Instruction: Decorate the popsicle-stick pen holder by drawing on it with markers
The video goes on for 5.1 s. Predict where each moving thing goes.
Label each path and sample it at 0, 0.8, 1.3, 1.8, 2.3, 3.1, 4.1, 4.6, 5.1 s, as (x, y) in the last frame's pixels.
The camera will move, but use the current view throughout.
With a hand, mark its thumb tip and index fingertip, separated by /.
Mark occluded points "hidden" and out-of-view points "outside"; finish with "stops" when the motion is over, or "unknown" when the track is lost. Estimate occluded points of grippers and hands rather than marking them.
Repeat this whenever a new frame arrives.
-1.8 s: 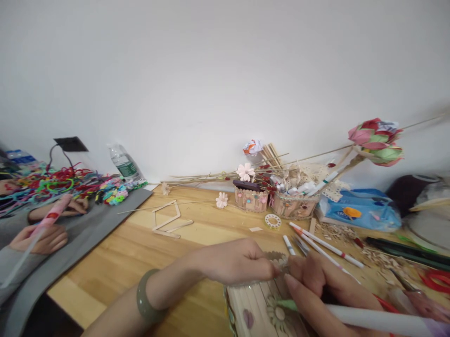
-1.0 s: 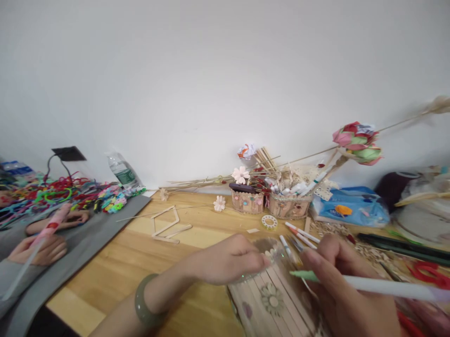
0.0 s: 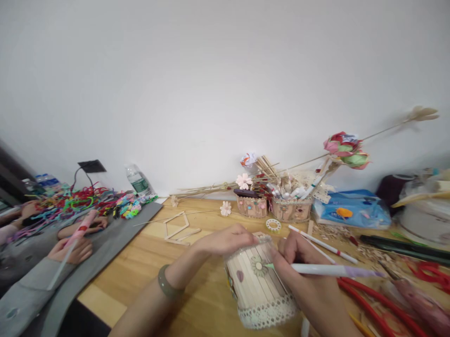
left hand: (258, 241)/(239, 247) (258, 240)/(242, 249) (258, 241)/(241, 249) (259, 240)/(242, 249) (258, 241)/(242, 250) (259, 241)/(243, 250) (258, 241)/(244, 250) (257, 238)/(248, 249) (257, 238)/(248, 249)

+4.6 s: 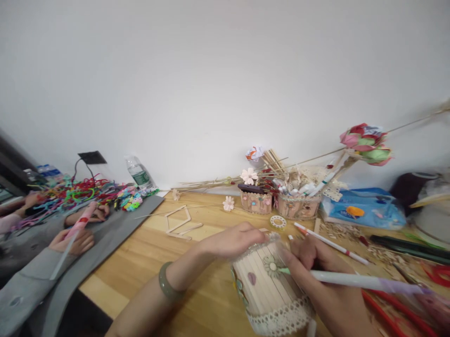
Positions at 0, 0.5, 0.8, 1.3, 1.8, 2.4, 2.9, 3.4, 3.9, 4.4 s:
right hand: (283, 250)/(310, 279) (283, 249)/(309, 276) (284, 250)/(310, 278) (276, 257)/(301, 284) (277, 257)/(303, 283) (278, 256)/(304, 282) (280, 256)/(309, 285) (283, 252)/(313, 281) (282, 254)/(309, 281) (285, 252)/(314, 281)

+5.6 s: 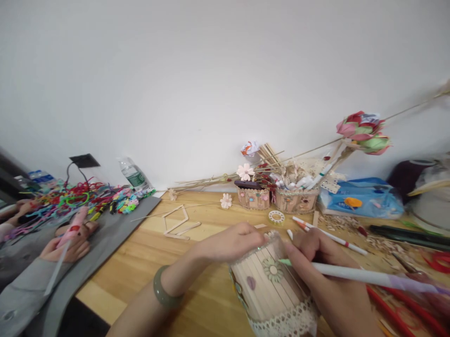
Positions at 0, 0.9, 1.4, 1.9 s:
white marker with green tip: (359, 275) (365, 279) (364, 281) (375, 277)
right hand: (283, 242)/(308, 270) (288, 243)/(313, 273) (284, 247)/(311, 275) (297, 244)/(326, 276)

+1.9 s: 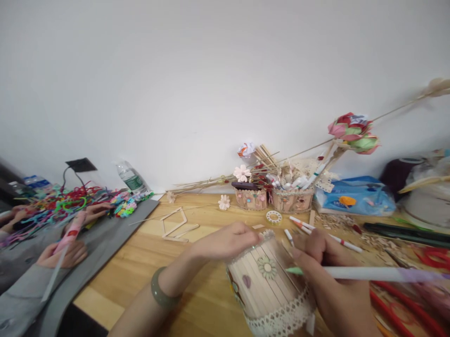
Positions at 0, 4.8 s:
popsicle-stick pen holder with lace trim: (269, 286) (364, 300)
white marker with green tip: (366, 273) outside
left hand: (260, 238)/(242, 248) (318, 265)/(296, 266)
right hand: (292, 243)/(320, 274) (352, 328)/(428, 286)

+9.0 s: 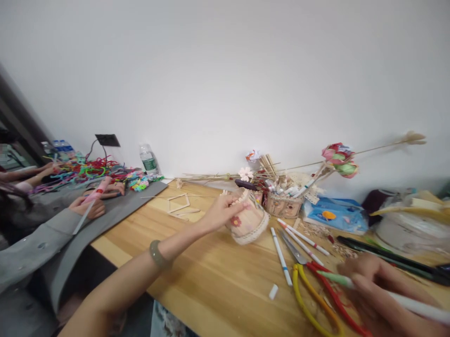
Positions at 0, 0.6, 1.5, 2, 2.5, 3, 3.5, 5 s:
popsicle-stick pen holder with lace trim: (246, 218) (257, 248) (261, 244) stops
white marker with green tip: (390, 300) (316, 237) (318, 240) (315, 241) (319, 240) stops
left hand: (248, 205)/(243, 215) (257, 216)/(254, 230) (260, 214)/(259, 232) (260, 216)/(257, 232) (260, 215)/(261, 230) (261, 215)/(259, 230) (260, 216)/(259, 230) (259, 215)/(255, 230)
right hand: (332, 256)/(350, 285) (269, 226)/(283, 236) (271, 226)/(288, 241) stops

